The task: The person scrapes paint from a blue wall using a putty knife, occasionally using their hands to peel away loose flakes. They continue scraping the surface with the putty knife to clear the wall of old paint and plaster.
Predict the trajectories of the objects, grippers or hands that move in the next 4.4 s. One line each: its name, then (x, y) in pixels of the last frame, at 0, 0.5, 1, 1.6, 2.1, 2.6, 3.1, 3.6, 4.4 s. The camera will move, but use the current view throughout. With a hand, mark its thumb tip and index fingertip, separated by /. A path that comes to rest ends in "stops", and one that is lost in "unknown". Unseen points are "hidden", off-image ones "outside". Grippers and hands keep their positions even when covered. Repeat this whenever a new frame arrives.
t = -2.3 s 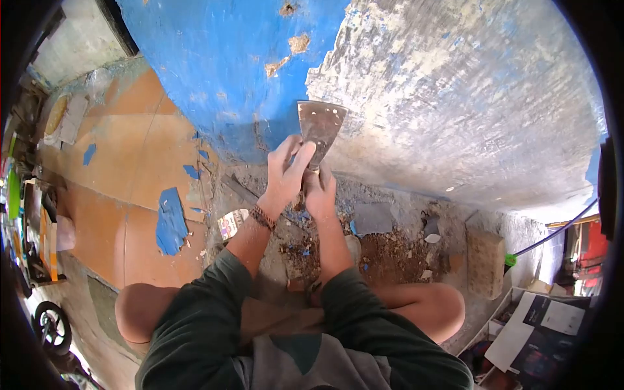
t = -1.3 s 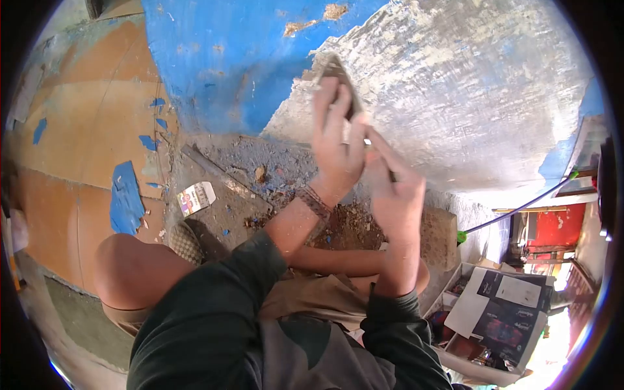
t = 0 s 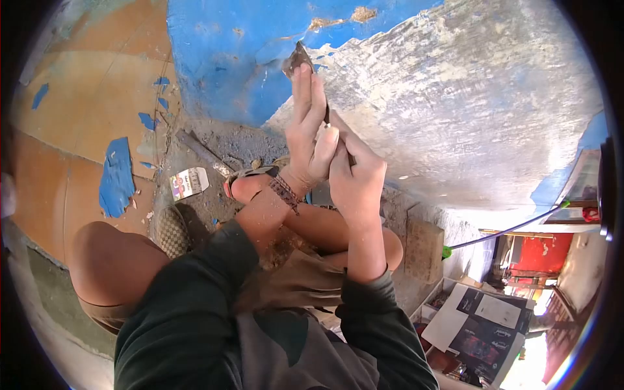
metal putty knife: (317, 96) (334, 94) (336, 92) (340, 90) (344, 91) (323, 81) (317, 82) (318, 81) (351, 101)
left hand: (339, 127)/(320, 74) (349, 129)/(338, 76) (366, 143)/(350, 81) (366, 137)/(361, 75) (359, 136)/(356, 76) (343, 126)/(336, 66) (338, 120)/(325, 64) (345, 118)/(331, 63) (362, 132)/(351, 78)
right hand: (344, 142)/(338, 116) (358, 145)/(354, 118) (360, 142)/(354, 117) (363, 147)/(359, 121) (359, 145)/(356, 117) (347, 141)/(343, 117) (338, 136)/(336, 115) (340, 134)/(340, 113) (368, 140)/(367, 119)

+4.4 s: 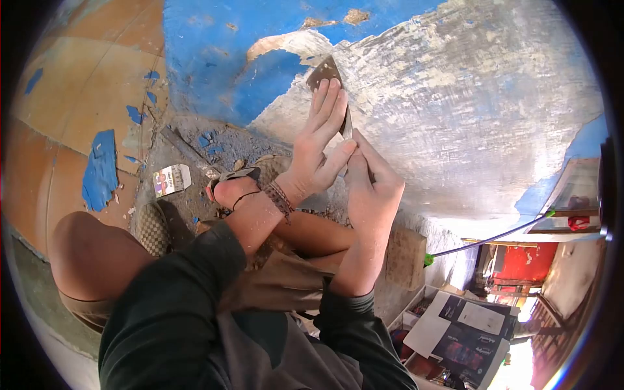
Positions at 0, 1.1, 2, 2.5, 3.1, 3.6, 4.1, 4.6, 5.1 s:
metal putty knife: (337, 101) (347, 98) (323, 97) (332, 99) (320, 99) (334, 105) (316, 112) (303, 116) (315, 111)
left hand: (347, 133)/(339, 79) (369, 131)/(344, 81) (348, 127)/(337, 89) (350, 127)/(323, 79) (331, 117)/(311, 79) (349, 128)/(323, 80) (348, 134)/(320, 92) (321, 135)/(300, 109) (337, 127)/(308, 90)
right hand: (352, 141)/(352, 121) (373, 131)/(367, 123) (353, 127)/(346, 123) (361, 138)/(356, 127) (348, 134)/(340, 114) (347, 142)/(340, 119) (332, 150)/(327, 128) (326, 150)/(317, 131) (328, 147)/(325, 128)

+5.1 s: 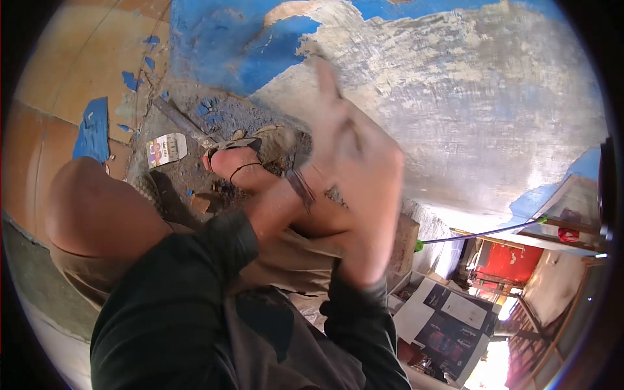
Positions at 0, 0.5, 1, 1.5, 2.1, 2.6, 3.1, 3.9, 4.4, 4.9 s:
metal putty knife: (336, 86) (339, 93) (326, 83) (321, 75) (328, 74) (337, 72) (349, 61) (337, 65) (316, 66) (322, 64)
left hand: (355, 106)/(330, 63) (335, 100)/(320, 62) (354, 112)/(334, 61) (332, 94)/(315, 50) (344, 97)/(324, 41) (360, 96)/(332, 41) (355, 93)/(347, 65) (356, 86)/(349, 48) (338, 85)/(353, 77) (344, 86)/(358, 89)
right hand: (351, 126)/(348, 105) (342, 127)/(338, 108) (342, 131)/(335, 109) (336, 120)/(334, 93) (344, 122)/(344, 99) (362, 115)/(357, 96) (353, 98)/(347, 89) (349, 103)/(344, 100) (335, 94)/(341, 95) (339, 100)/(339, 98)

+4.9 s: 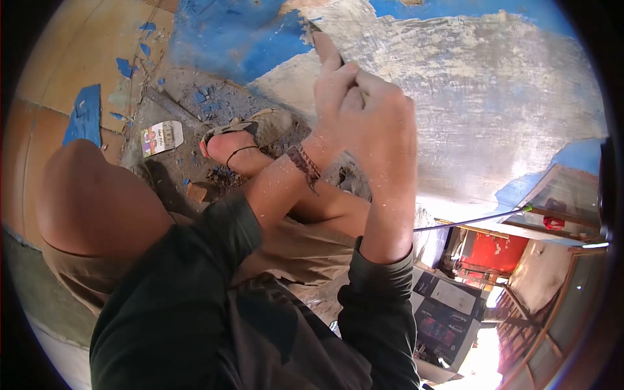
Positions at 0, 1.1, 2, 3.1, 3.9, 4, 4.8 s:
metal putty knife: (337, 54) (321, 54) (327, 56) (329, 47) (305, 41) (336, 43) (342, 55)
left hand: (355, 75)/(365, 78) (338, 69)/(348, 53) (340, 76)/(328, 52) (342, 67)/(325, 37) (334, 57)/(329, 46) (347, 62)/(344, 51) (354, 74)/(366, 76)
right hand: (357, 85)/(354, 85) (336, 73)/(337, 84) (352, 88)/(344, 79) (338, 77)/(338, 75) (332, 60)/(332, 60) (340, 64)/(342, 64) (355, 77)/(353, 76)

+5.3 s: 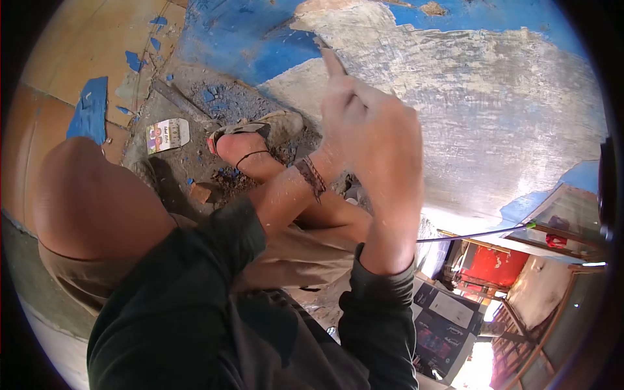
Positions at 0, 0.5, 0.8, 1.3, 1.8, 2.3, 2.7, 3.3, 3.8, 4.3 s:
metal putty knife: (341, 65) (338, 77) (329, 78) (338, 79) (350, 83) (333, 89) (348, 85) (338, 80) (354, 78) (335, 79)
left hand: (358, 80)/(363, 65) (354, 95)/(360, 65) (349, 91)/(358, 63) (334, 103)/(350, 78) (336, 93)/(351, 72) (347, 91)/(339, 68) (369, 91)/(346, 68) (352, 99)/(348, 68) (368, 100)/(361, 79) (356, 99)/(354, 86)
right hand: (356, 92)/(357, 97) (358, 100)/(356, 107) (349, 96)/(347, 103) (341, 95)/(340, 98) (348, 107)/(347, 111) (340, 113)/(337, 112) (361, 120)/(356, 114) (354, 115)/(350, 111) (357, 112)/(351, 107) (350, 113)/(344, 105)

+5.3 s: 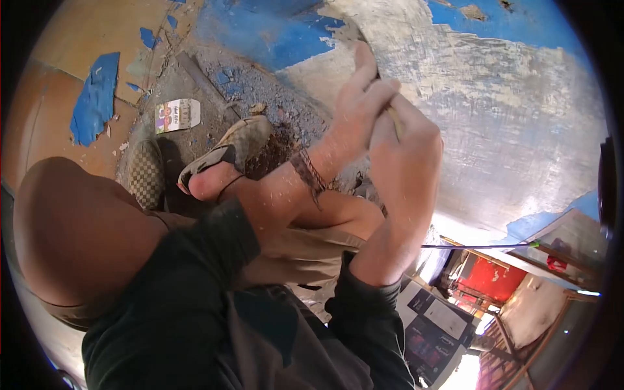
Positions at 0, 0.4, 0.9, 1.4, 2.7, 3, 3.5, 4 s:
metal putty knife: (375, 66) (359, 63) (362, 57) (351, 57) (348, 57) (348, 56) (341, 55) (339, 51)
left hand: (384, 84)/(380, 77) (375, 80)/(372, 79) (380, 74)/(374, 68) (367, 71)/(360, 68) (360, 66)/(344, 40) (358, 64)/(342, 36) (351, 60)/(339, 39) (347, 55)/(329, 33)
right hand: (378, 105)/(373, 95) (375, 100)/(371, 90) (374, 91)/(369, 76) (363, 96)/(362, 75) (365, 104)/(367, 84) (365, 106)/(365, 86) (357, 99)/(355, 80) (353, 95)/(347, 75)

